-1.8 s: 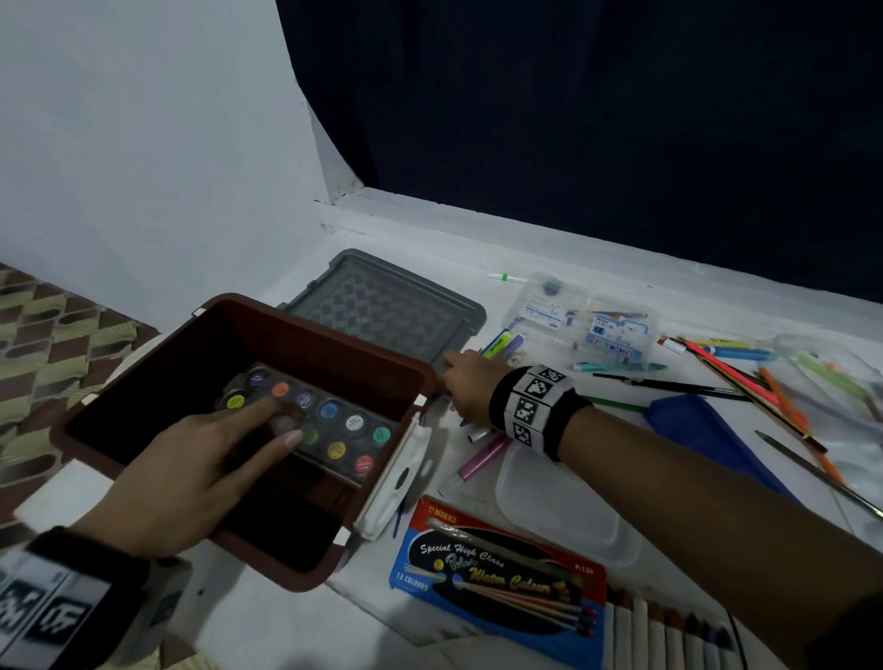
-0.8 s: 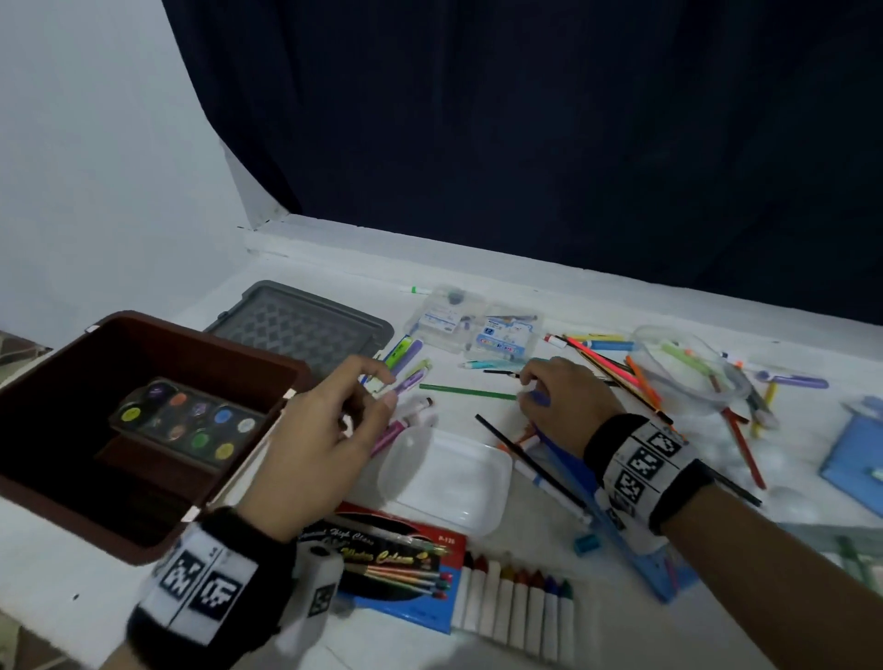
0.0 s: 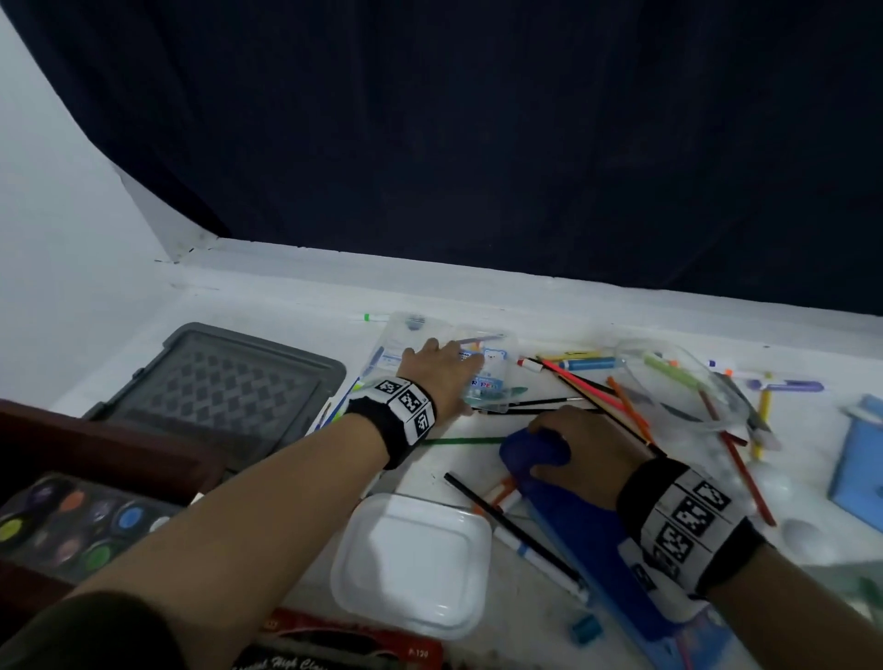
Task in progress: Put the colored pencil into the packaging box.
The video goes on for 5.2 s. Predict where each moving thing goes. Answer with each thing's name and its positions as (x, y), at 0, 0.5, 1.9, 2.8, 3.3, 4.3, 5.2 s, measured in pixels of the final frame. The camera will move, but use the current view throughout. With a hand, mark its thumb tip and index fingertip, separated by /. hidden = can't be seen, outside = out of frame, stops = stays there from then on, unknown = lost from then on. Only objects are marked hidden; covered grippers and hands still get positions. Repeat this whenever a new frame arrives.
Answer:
clear hinged plastic marker case: (448, 348) (464, 264) outside outside outside outside outside
left hand: (472, 406)/(477, 360) (436, 275)/(446, 262) outside outside outside outside (350, 505)/(349, 468)
right hand: (530, 466)/(528, 438) (535, 451)/(533, 425) outside outside outside outside (449, 545)/(457, 504)

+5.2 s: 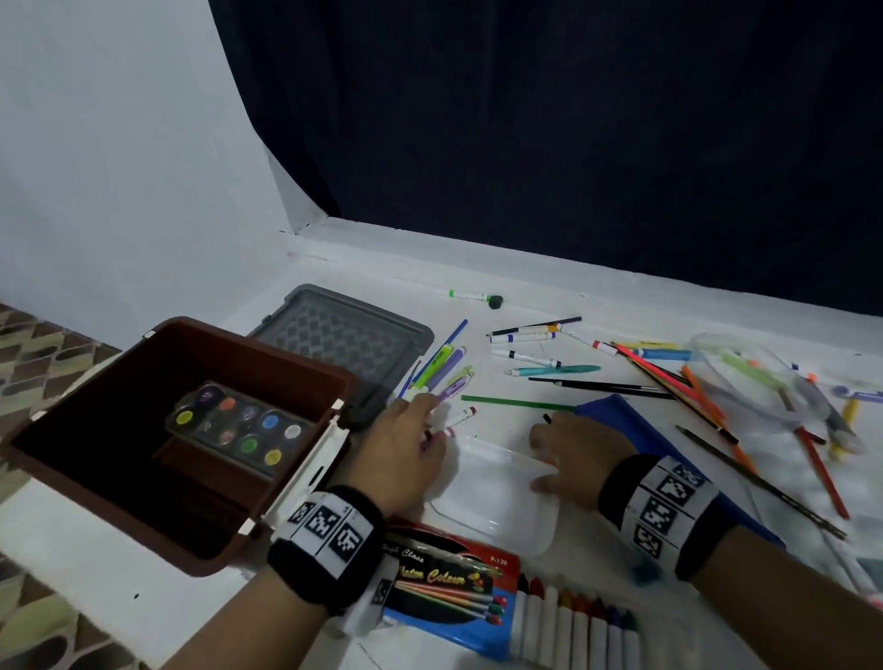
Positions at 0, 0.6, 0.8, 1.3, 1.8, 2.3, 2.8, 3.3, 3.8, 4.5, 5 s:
white marker with blue band: (521, 337) (521, 337) (521, 337) (521, 337) (521, 337) (527, 334) (605, 448) outside outside outside outside
white marker with black band: (526, 358) (526, 358) (526, 358) (516, 364) (552, 374) (595, 350) (692, 500) outside outside outside outside
left hand: (446, 434)/(445, 405) (456, 394)/(448, 385) (457, 403)/(445, 389) (468, 382)/(466, 370) (493, 340)/(499, 335) (497, 328)/(508, 324) (613, 409)/(619, 385) outside outside/(740, 652) outside/(730, 665) outside
right hand: (525, 483)/(532, 452) (495, 407)/(496, 388) (513, 392)/(510, 371) (543, 367)/(538, 360) (563, 375)/(571, 360) (618, 369)/(630, 373) (692, 543)/(715, 451) outside outside outside outside

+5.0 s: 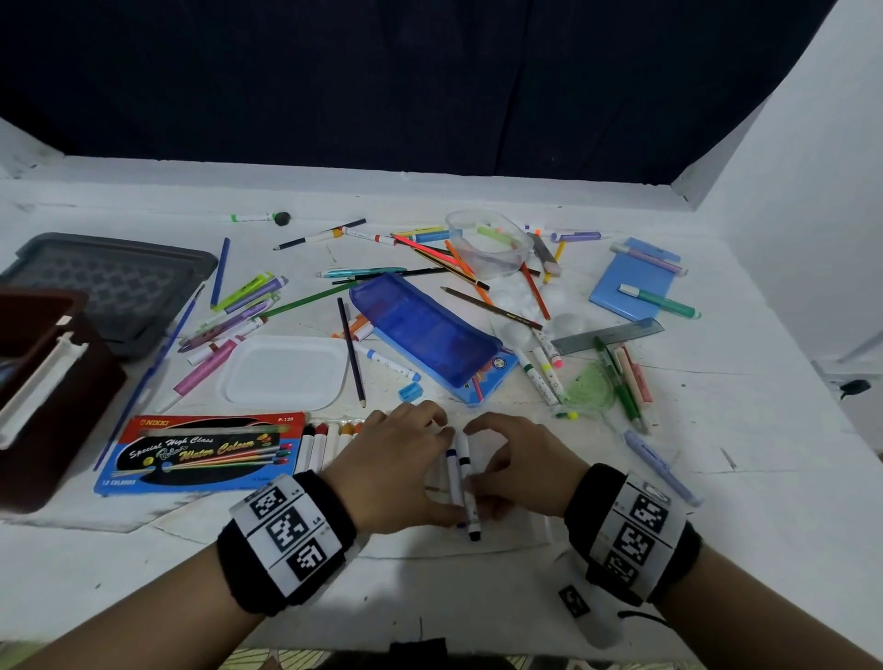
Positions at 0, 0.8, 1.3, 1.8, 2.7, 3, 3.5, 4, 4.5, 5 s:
transparent plastic tub: (488, 240) (488, 240) (488, 240) (488, 240) (488, 240) (488, 240) (482, 232) (458, 263) (443, 302) (408, 327)
white plastic lid: (284, 372) (284, 372) (284, 372) (284, 372) (284, 372) (298, 375) (321, 382) (305, 353) (336, 376) (324, 369)
blue pencil pouch: (425, 329) (425, 329) (425, 329) (425, 329) (434, 285) (438, 278) (430, 274) stops
left hand: (477, 511)/(459, 438) (471, 513)/(455, 441) (471, 515)/(449, 440) (468, 437)/(472, 417) (476, 352)/(505, 313) (462, 332)/(468, 305) (332, 378)/(353, 350) (388, 367)/(404, 343) (360, 353)/(371, 324) (305, 372)/(310, 338)
right hand: (464, 479)/(463, 429) (449, 503)/(461, 433) (452, 498)/(458, 424) (534, 463)/(529, 418) (582, 364)/(558, 349) (549, 295)/(551, 301) (473, 259)/(480, 261) (480, 268)/(480, 275) (478, 311)/(475, 320) (443, 340)/(437, 344)

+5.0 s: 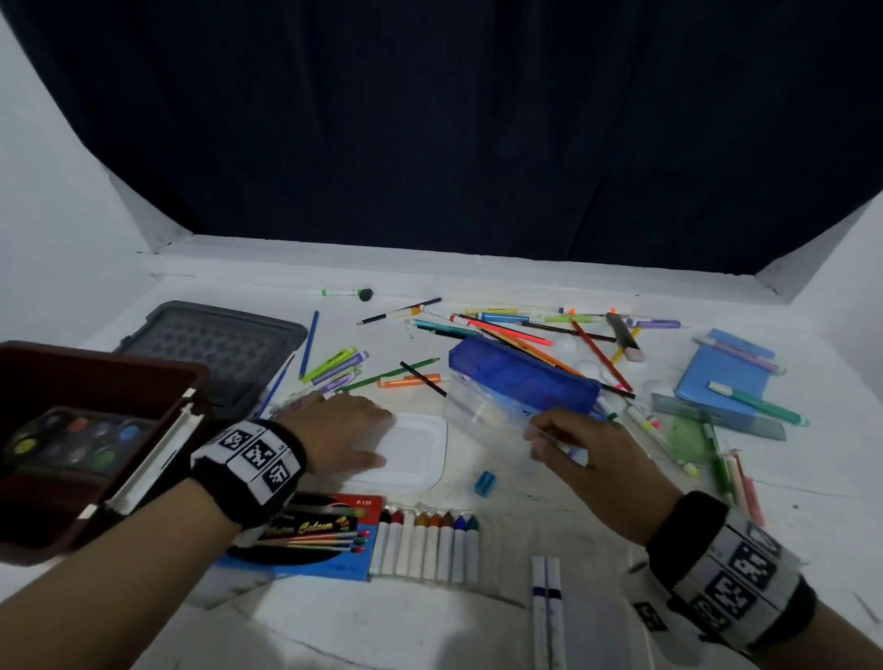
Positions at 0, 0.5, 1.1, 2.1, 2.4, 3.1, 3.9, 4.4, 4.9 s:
transparent plastic tub: (494, 421) (502, 402) (433, 455) stops
white plastic lid: (400, 450) (442, 457) (433, 466) (435, 462) stops
white crayon with yellow tip: (404, 312) (404, 312) (404, 312) (404, 312) (404, 312) (411, 310) (426, 320) (457, 439) (487, 549)
blue pencil pouch: (524, 376) (524, 376) (524, 376) (524, 376) (524, 376) (507, 368) (519, 378) stops
left hand: (386, 456)/(390, 418) (417, 483)/(435, 455) (389, 435)/(403, 422) (386, 460)/(394, 405) (392, 377)/(390, 355) (403, 312)/(403, 312) (427, 341)/(442, 308) (478, 568)/(479, 549) (486, 566)/(469, 555)
right hand: (533, 442)/(529, 447) (547, 438)/(541, 442) (478, 486)/(463, 482) (483, 456)/(490, 421) (488, 409)/(497, 393) (521, 357)/(525, 363) (543, 389)/(537, 383) (500, 541)/(496, 502) (498, 568)/(495, 515)

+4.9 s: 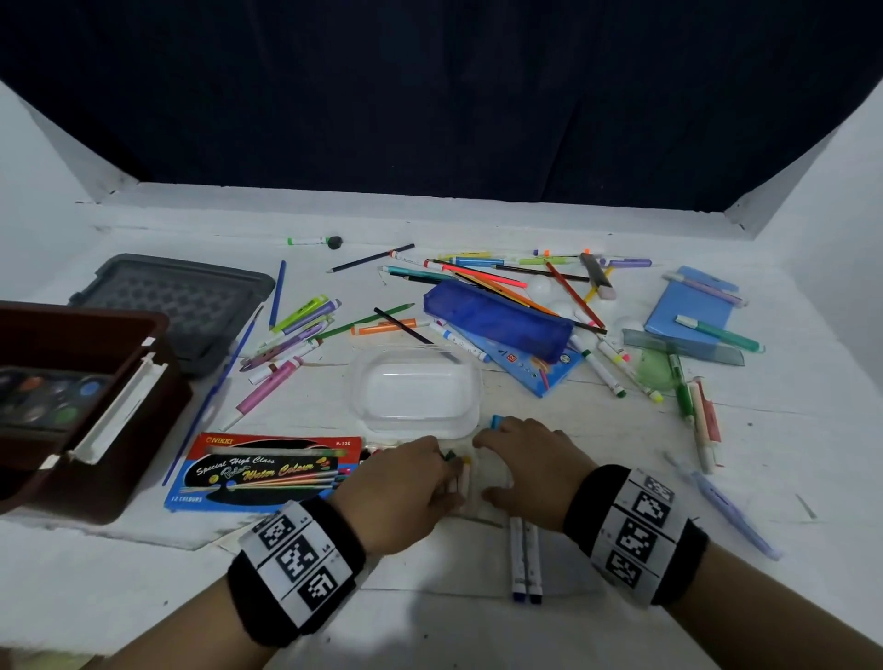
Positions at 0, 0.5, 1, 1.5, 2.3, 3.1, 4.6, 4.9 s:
white crayon with yellow tip: (465, 477) (464, 469) (461, 476) hidden hidden hidden (381, 512) hidden
clear tray of crayons: (448, 477) (448, 477) (422, 480) (393, 485) (330, 543) (340, 545) (313, 532) hidden
Water Colour packaging box: (265, 472) (265, 472) (242, 474) (262, 476) (226, 519) (224, 516) (260, 512) (257, 521)
left hand: (464, 491)/(448, 484) (470, 488)/(454, 466) (400, 488)/(411, 457) (328, 510)/(336, 427) (276, 554)/(301, 464) (377, 479)/(375, 478) (219, 565)/(233, 457) (235, 524)/(246, 455)
right hand: (476, 493)/(473, 447) (472, 489)/(471, 452) (465, 470)/(465, 448) (441, 496)/(457, 461) (379, 506)/(400, 501) (374, 514)/(394, 499) (351, 488)/(396, 449) (298, 505)/(343, 458)

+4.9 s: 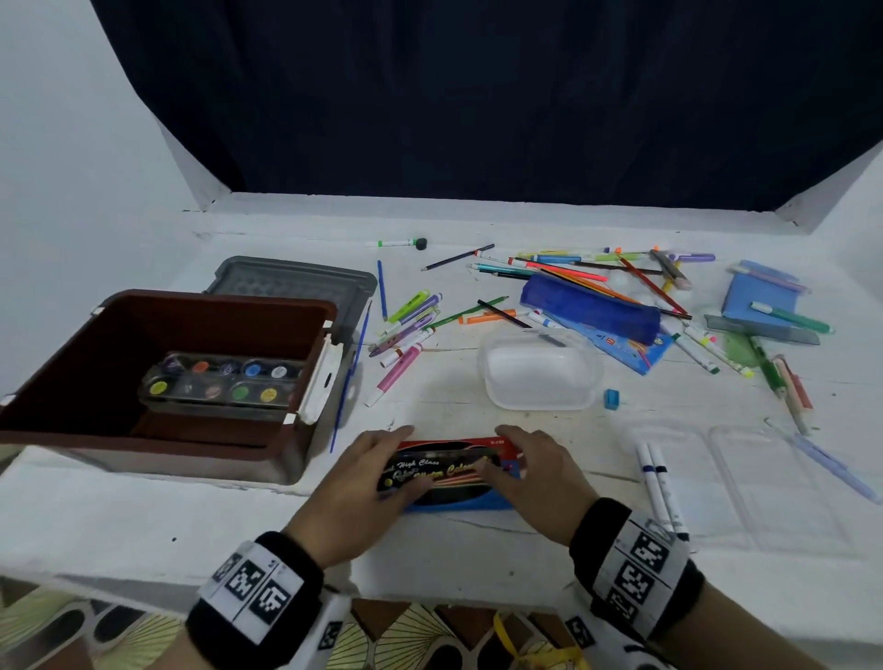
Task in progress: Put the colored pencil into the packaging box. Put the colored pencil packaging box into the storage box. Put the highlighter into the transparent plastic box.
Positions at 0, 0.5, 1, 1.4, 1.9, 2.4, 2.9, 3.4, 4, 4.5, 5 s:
transparent plastic tub: (539, 369) (539, 369) (539, 369) (539, 369) (539, 369) (539, 369) (539, 369) (539, 369) (538, 371) (531, 382) (510, 419)
white plastic lid: (539, 377) (539, 377) (539, 377) (539, 377) (539, 377) (539, 377) (539, 377) (539, 377) (538, 380) (531, 391) (509, 428)
Water Colour packaging box: (444, 472) (423, 473) (474, 411) (317, 365) (216, 420) (220, 435) (234, 435) (190, 439) stops
left hand: (426, 475)/(415, 421) (387, 485)/(387, 438) (331, 421)/(344, 391) (140, 344)/(150, 318) (115, 366)/(143, 353) (127, 378)/(149, 386) (126, 379)/(150, 377) (258, 365)/(273, 357) (489, 351)/(478, 339) (490, 361)/(480, 341) (465, 415)/(487, 372)
right hand: (478, 459)/(495, 424) (454, 523)/(454, 448) (488, 474)/(499, 394) (314, 388)/(333, 322) (173, 403)/(226, 387) (180, 415)/(225, 437) (197, 406)/(207, 403) (410, 395)/(394, 385) (586, 349)/(593, 340) (581, 347)/(579, 344) (556, 378)/(552, 384)

